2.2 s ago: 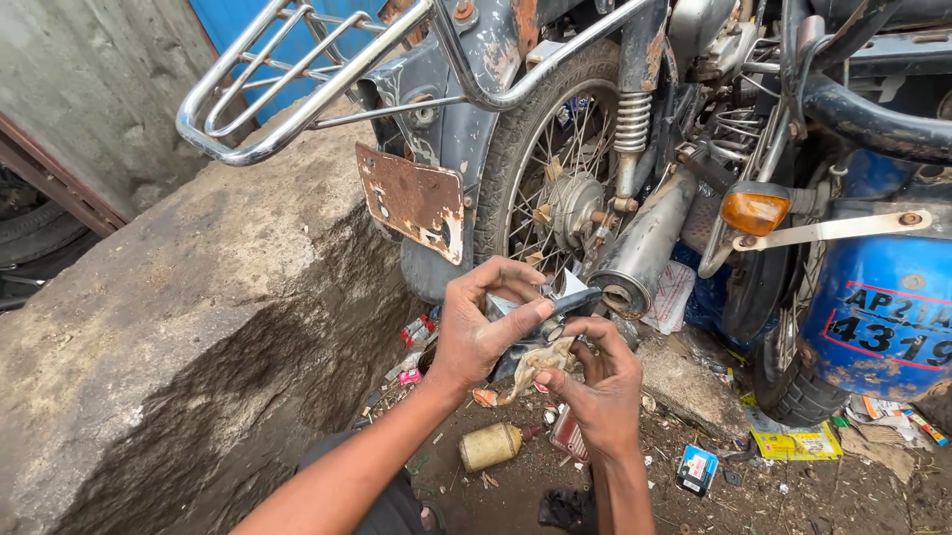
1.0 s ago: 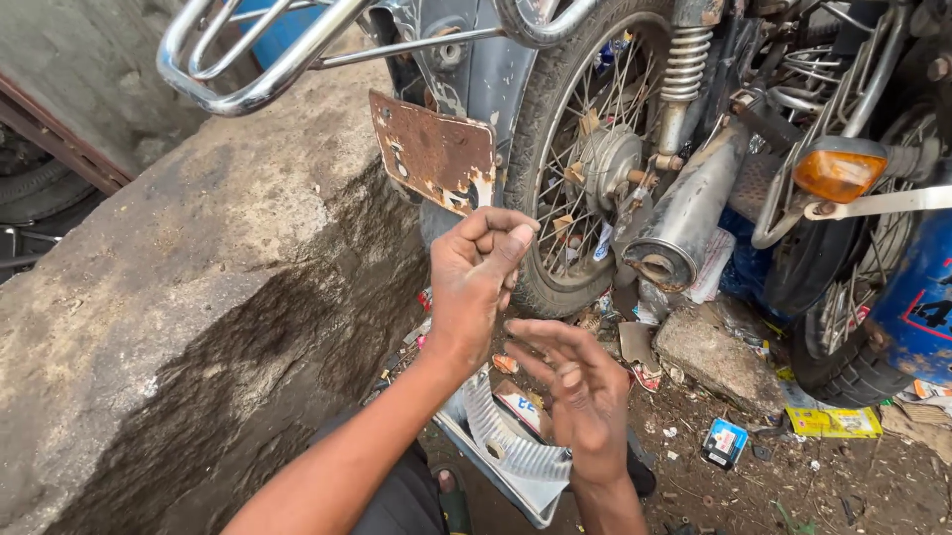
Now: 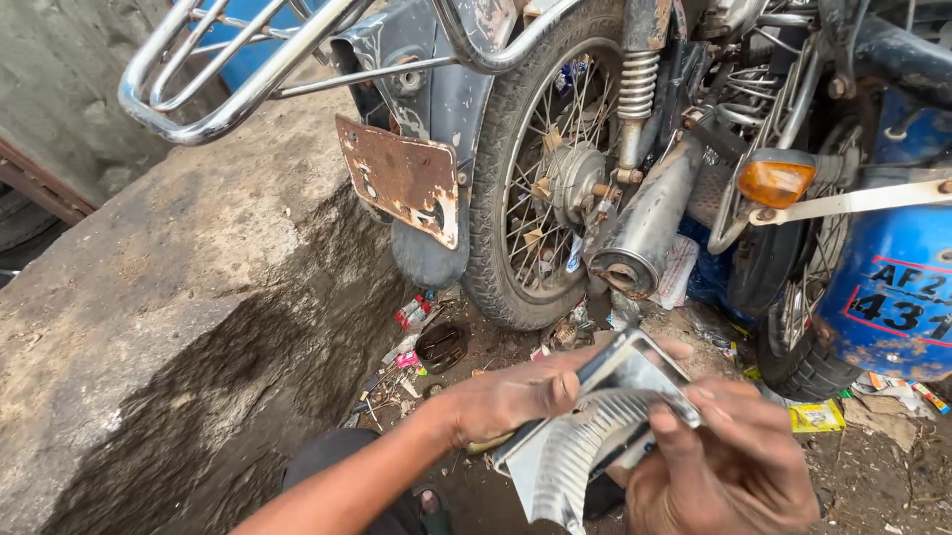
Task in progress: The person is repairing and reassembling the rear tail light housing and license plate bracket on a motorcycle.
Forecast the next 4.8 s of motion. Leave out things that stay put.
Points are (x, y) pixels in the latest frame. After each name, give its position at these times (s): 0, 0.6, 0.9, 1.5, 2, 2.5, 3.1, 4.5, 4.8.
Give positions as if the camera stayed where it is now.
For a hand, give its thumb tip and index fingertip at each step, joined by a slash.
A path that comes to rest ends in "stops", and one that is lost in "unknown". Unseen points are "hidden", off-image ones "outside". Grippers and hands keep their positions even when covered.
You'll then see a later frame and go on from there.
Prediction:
tail light housing with ribbed reflector and bracket: (588, 427) (551, 422) (550, 422) (549, 430) (549, 430) (548, 427) (548, 409) (583, 403) (586, 407)
left hand: (559, 399)/(654, 349) (546, 339)/(627, 290) (549, 348)/(622, 284) (552, 366)/(619, 284) (567, 367)/(614, 286) (563, 361)/(608, 283) (562, 342)/(601, 271) (510, 312)/(591, 330) (504, 317)/(596, 335)
right hand: (660, 398)/(694, 414) (570, 403)/(619, 344) (585, 423)/(620, 351) (572, 405)/(618, 361) (568, 405)/(608, 361) (569, 404)/(604, 355) (554, 410)/(585, 335) (664, 393)/(627, 346) (673, 396)/(631, 349)

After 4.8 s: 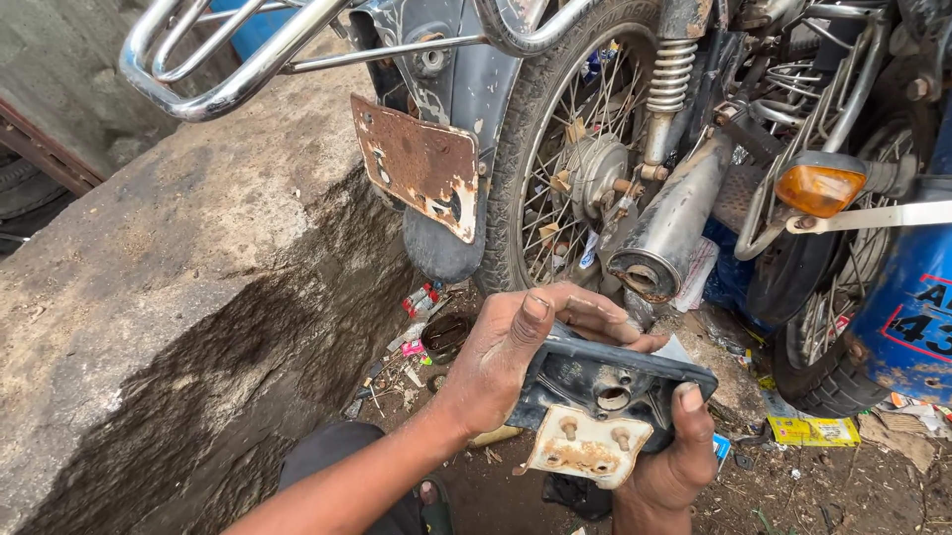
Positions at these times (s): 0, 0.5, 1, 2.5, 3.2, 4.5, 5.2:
tail light housing with ribbed reflector and bracket: (604, 401) (617, 411) (784, 521) (728, 488) (713, 513) (788, 426) (788, 445)
left hand: (529, 304)/(619, 327) (562, 312)/(631, 335) (786, 403)/(831, 455) (764, 446)/(712, 499) (737, 434)/(683, 499) (694, 383)/(712, 382) (695, 421)/(722, 408)
right hand: (692, 394)/(648, 343) (700, 405)/(651, 360) outside/(833, 468) (746, 508)/(812, 427) outside/(838, 468) (777, 471)/(793, 431) (785, 483)/(775, 437)

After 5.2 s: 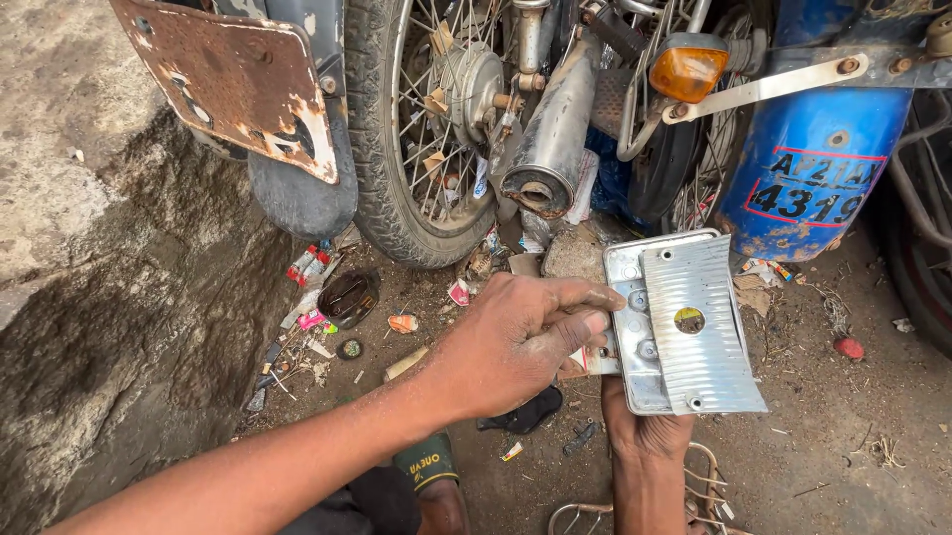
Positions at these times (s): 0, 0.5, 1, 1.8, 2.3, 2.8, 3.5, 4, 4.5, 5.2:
tail light housing with ribbed reflector and bracket: (677, 324) (667, 261) (804, 270) (862, 292) (704, 305) (730, 330) (653, 331) (616, 373) (600, 364) (558, 393)
black cloth rag: (524, 412) (524, 412) (524, 412) (524, 412) (524, 412) (524, 412) (524, 412) (524, 412) (524, 412) (660, 367)
left hand: (595, 324)/(618, 305) (606, 331)/(602, 315) (564, 285)/(583, 298) (649, 359)/(627, 273) (647, 274)/(623, 242) (678, 298)/(639, 266) (646, 271)/(603, 273) (628, 376)/(583, 328) (603, 370)/(566, 329) (562, 411)/(543, 376)
right hand: (677, 356)/(666, 318) (632, 348)/(649, 319) (646, 336)/(687, 304) (578, 356)/(689, 274) (577, 367)/(562, 339) (567, 352)/(576, 347) (777, 267)/(806, 250) (883, 307)/(926, 292) (636, 403)/(636, 399) (646, 377)/(644, 363)

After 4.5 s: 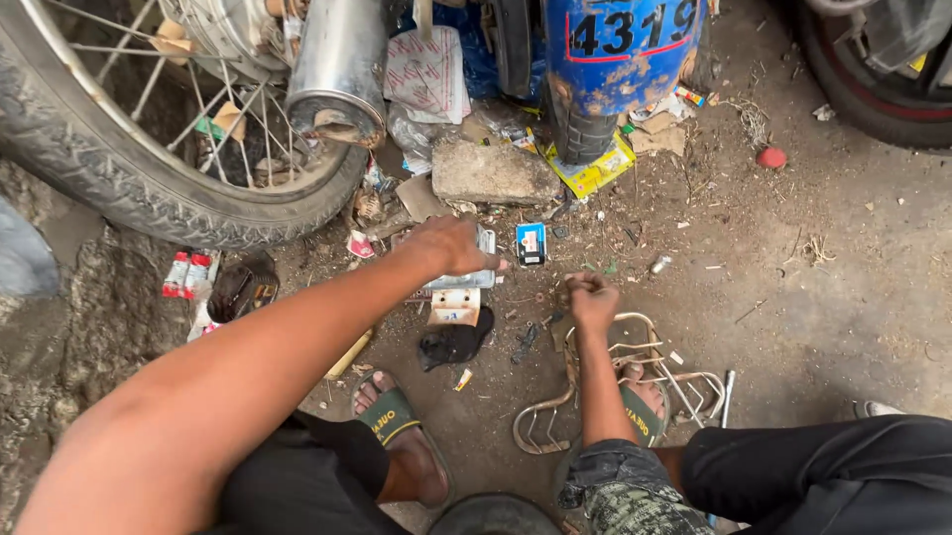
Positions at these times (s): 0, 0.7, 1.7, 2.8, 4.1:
tail light housing with ribbed reflector and bracket: (460, 276) (449, 316) (453, 331) stops
black cloth rag: (454, 340) (533, 254) (645, 120) (488, 227) hidden
left hand: (507, 267)/(464, 232) (487, 320)/(466, 288) (496, 290)/(501, 252) (510, 177)/(493, 152) outside
right hand: (573, 280)/(572, 276) (563, 255)/(557, 240) outside (521, 210)/(501, 197) outside

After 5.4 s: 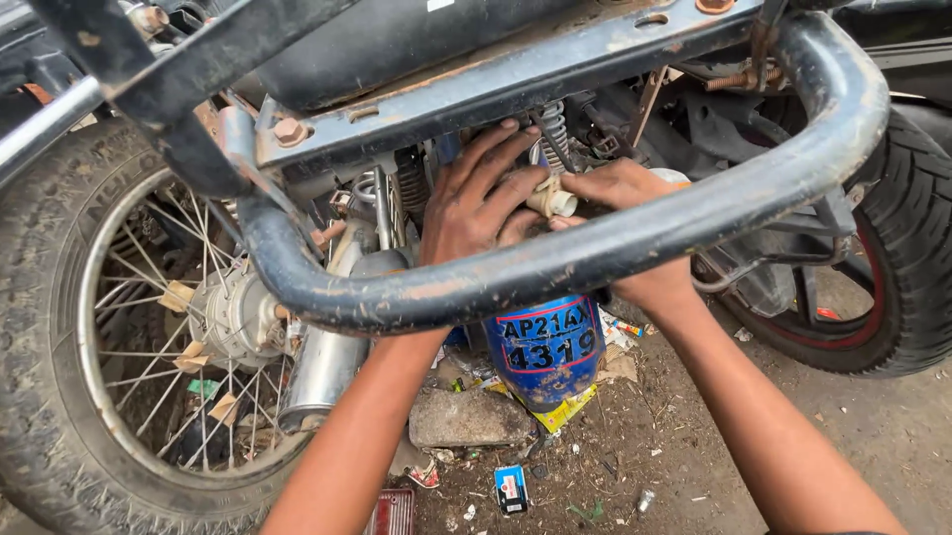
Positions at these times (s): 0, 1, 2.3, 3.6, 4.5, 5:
black cloth rag: hidden (636, 203) (606, 197) outside stops
small light bulb: (646, 501) (646, 501) (646, 501) (654, 463) hidden hidden
cream bulb socket: (552, 199) (551, 200) (543, 200) hidden (521, 160) (520, 164)
right hand: (553, 225)/(567, 176) (582, 191)/(561, 178) (553, 204)/(557, 190) (663, 471)/(654, 445) (596, 185)/(575, 172) (579, 192)/(571, 169)

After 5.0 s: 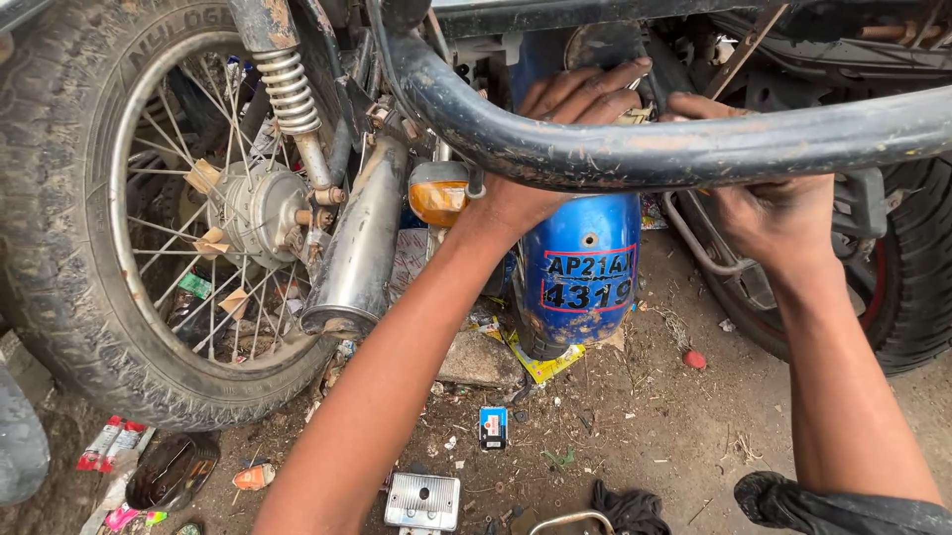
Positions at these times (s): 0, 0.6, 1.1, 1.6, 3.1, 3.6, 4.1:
small light bulb: hidden hidden hidden hidden (698, 112) (679, 112) hidden
left hand: (634, 160)/(633, 92) (630, 158)/(635, 98) (628, 153)/(638, 100) (631, 162)/(642, 106) (629, 161)/(623, 96) (617, 125)/(627, 87) (628, 127)/(648, 75)
right hand: (692, 155)/(691, 130) (691, 151)/(700, 148) (686, 147)/(697, 134) (680, 153)/(684, 138) (676, 144)/(676, 101) (691, 88)/(656, 103) (661, 110)/(660, 122)

